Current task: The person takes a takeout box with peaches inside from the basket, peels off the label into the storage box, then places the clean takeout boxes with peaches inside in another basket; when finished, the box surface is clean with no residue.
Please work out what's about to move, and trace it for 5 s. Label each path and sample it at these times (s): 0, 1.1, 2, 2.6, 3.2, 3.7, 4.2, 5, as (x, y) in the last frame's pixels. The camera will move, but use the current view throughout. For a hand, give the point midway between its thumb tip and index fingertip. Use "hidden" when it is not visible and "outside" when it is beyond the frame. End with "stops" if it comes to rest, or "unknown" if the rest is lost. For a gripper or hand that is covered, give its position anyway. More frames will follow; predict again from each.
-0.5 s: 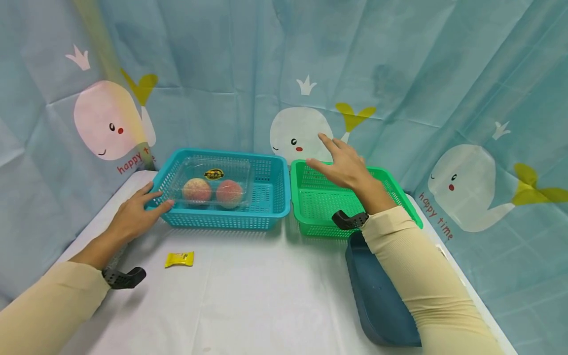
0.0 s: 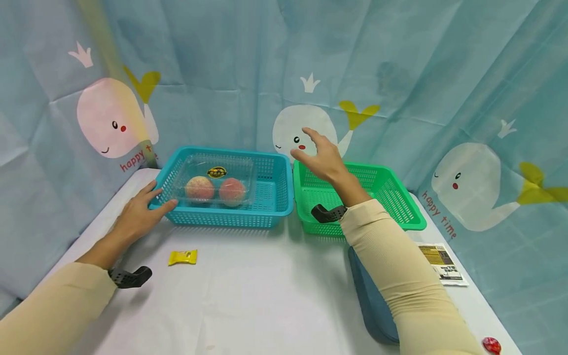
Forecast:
clear plastic takeout box with two peaches: (216, 181) (216, 181) (214, 180) (218, 181) (223, 178) (231, 171) (242, 174) (259, 214)
round black and yellow label sticker: (217, 172) (217, 172) (216, 171) (218, 170) (224, 166) (235, 156) (246, 159) (262, 200)
right hand: (291, 139) (248, 159) (236, 166) (239, 165) (248, 161) (263, 153) (280, 157) (302, 199)

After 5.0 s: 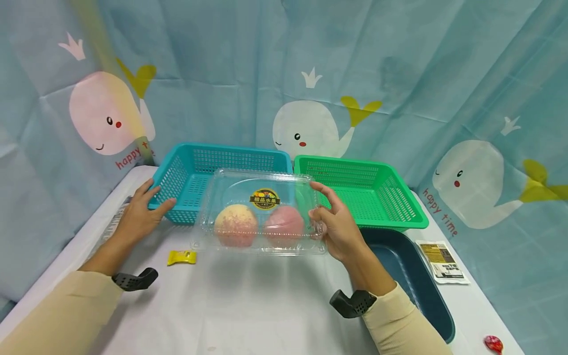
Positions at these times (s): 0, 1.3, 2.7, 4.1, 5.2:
clear plastic takeout box with two peaches: (261, 214) (270, 266) stops
round black and yellow label sticker: (264, 199) (274, 253) stops
right hand: (305, 198) (312, 252) (314, 250) (314, 251) (321, 232)

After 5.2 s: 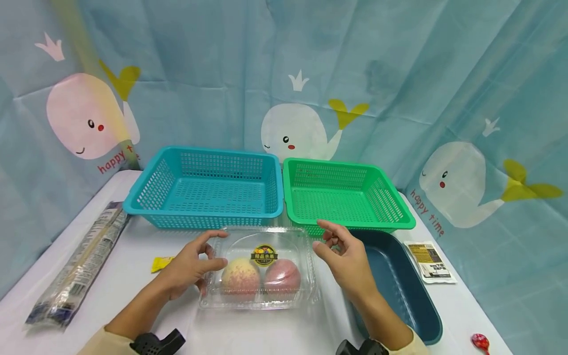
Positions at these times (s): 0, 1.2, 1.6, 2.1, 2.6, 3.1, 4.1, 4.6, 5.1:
round black and yellow label sticker: (264, 255) (264, 255) (264, 255) (263, 256) (262, 257) (263, 255) (277, 243) (313, 245) (351, 253)
right hand: (309, 235) (260, 241) (259, 244) (257, 249) (259, 248) (262, 249) (275, 233) (309, 234) (347, 244)

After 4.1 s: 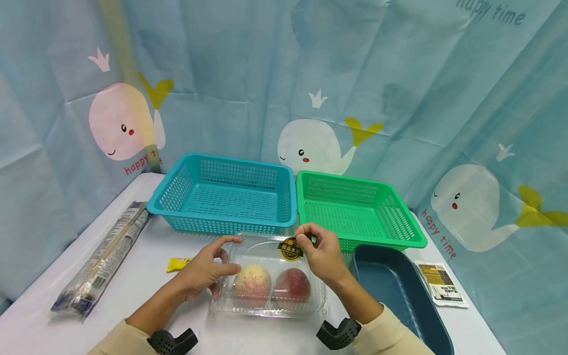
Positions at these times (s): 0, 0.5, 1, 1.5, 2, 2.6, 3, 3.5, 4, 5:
round black and yellow label sticker: (291, 248) (326, 252) (362, 264) (378, 285) (380, 299) stops
right hand: (289, 239) (322, 242) (358, 255) (371, 277) (373, 290) (370, 292) (369, 288) (380, 264) (405, 234) (415, 224)

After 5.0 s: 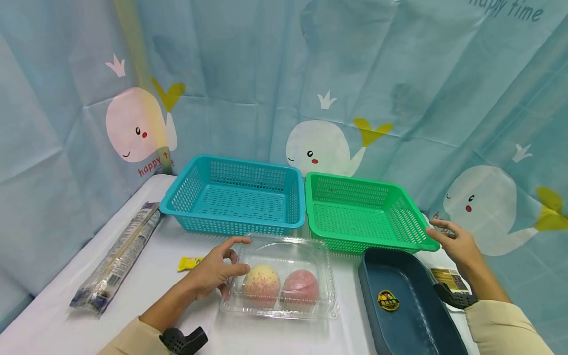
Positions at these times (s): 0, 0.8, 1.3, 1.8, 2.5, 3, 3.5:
clear plastic takeout box with two peaches: (280, 277) (280, 278) (278, 272) (305, 238) (353, 200) (366, 202) (367, 210)
left hand: (244, 258) (243, 260) (232, 252) (252, 214) (315, 178) (335, 183) (342, 193)
right hand: (427, 226) (419, 242) stops

